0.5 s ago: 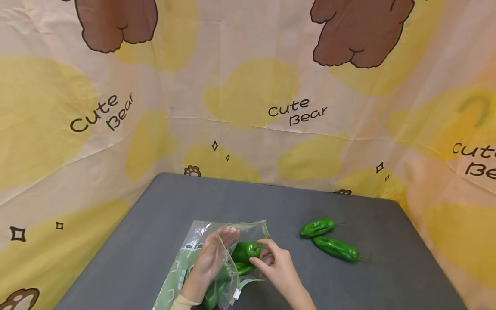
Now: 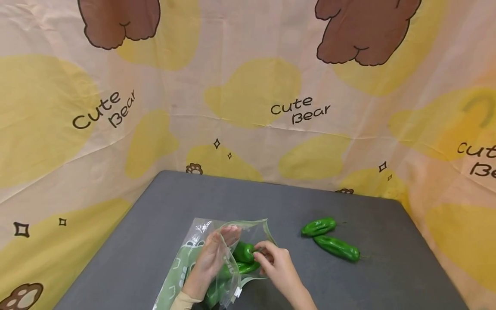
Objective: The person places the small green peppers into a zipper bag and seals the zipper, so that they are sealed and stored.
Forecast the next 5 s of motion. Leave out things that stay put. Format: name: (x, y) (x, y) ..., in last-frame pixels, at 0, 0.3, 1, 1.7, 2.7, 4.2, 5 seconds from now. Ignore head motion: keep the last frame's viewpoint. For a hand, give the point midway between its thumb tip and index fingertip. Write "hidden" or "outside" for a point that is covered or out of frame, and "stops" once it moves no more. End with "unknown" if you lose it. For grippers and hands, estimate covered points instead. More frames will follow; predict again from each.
long green pepper: (337, 248) (337, 248) (337, 248) (337, 248) (337, 248) (332, 248) (336, 238)
right hand: (249, 253) (252, 253) (248, 259) (255, 247) (328, 235) (332, 249) (335, 238)

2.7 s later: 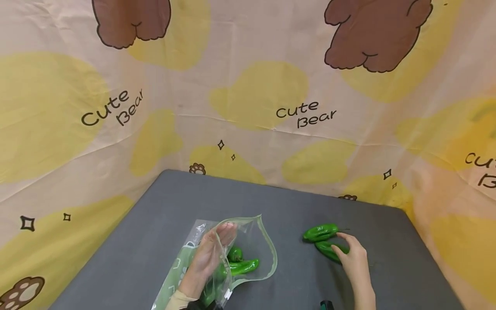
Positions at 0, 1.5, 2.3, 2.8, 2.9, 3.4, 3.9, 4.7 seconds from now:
long green pepper: (335, 251) (335, 254) (339, 244) (332, 241) (330, 241) (328, 233) (328, 232) (306, 238)
right hand: (330, 240) (334, 254) (338, 244) (334, 240) (333, 240) (335, 237) (335, 237) (311, 240)

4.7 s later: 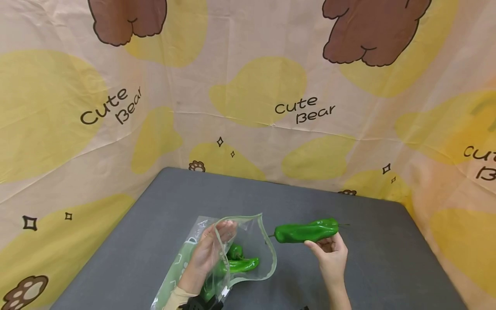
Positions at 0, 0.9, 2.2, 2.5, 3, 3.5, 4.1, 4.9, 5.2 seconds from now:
long green pepper: (304, 233) (284, 242) (254, 247) (251, 248) (251, 249) (252, 246) (245, 251) (238, 254) (238, 254)
left hand: (217, 226) (221, 226) (221, 224) (221, 225) (223, 227) (221, 225) (220, 226) (218, 225) (207, 222)
right hand: (310, 235) (290, 242) (258, 252) (256, 254) (261, 243) (263, 243) (257, 248) (255, 252) (275, 239)

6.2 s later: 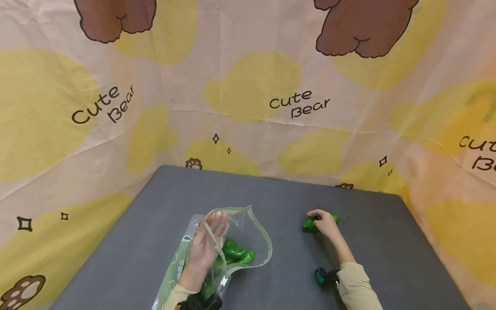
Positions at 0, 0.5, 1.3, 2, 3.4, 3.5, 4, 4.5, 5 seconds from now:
curved green pepper: (319, 222) (321, 227) (318, 227) (328, 229) (316, 225) (314, 226) (286, 232) (254, 242) (250, 243)
right hand: (308, 221) (306, 225) (310, 227) (321, 228) (329, 227) (328, 231) (296, 232) (267, 245) (260, 243)

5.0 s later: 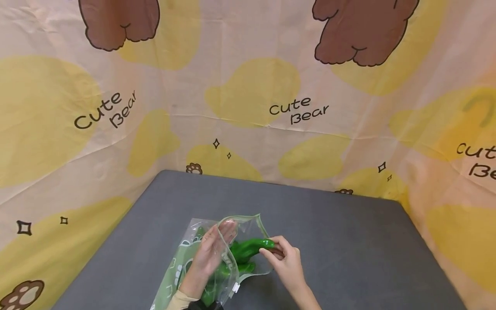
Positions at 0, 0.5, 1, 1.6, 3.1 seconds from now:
clear zipper bag with green print: (211, 262) (212, 262) (211, 262) (211, 261) (225, 271)
curved green pepper: (250, 248) (246, 247) (239, 249) (238, 247) (235, 260)
left hand: (219, 225) (222, 226) (222, 225) (221, 224) (281, 251)
right hand: (260, 248) (259, 246) (255, 249) (253, 248) outside

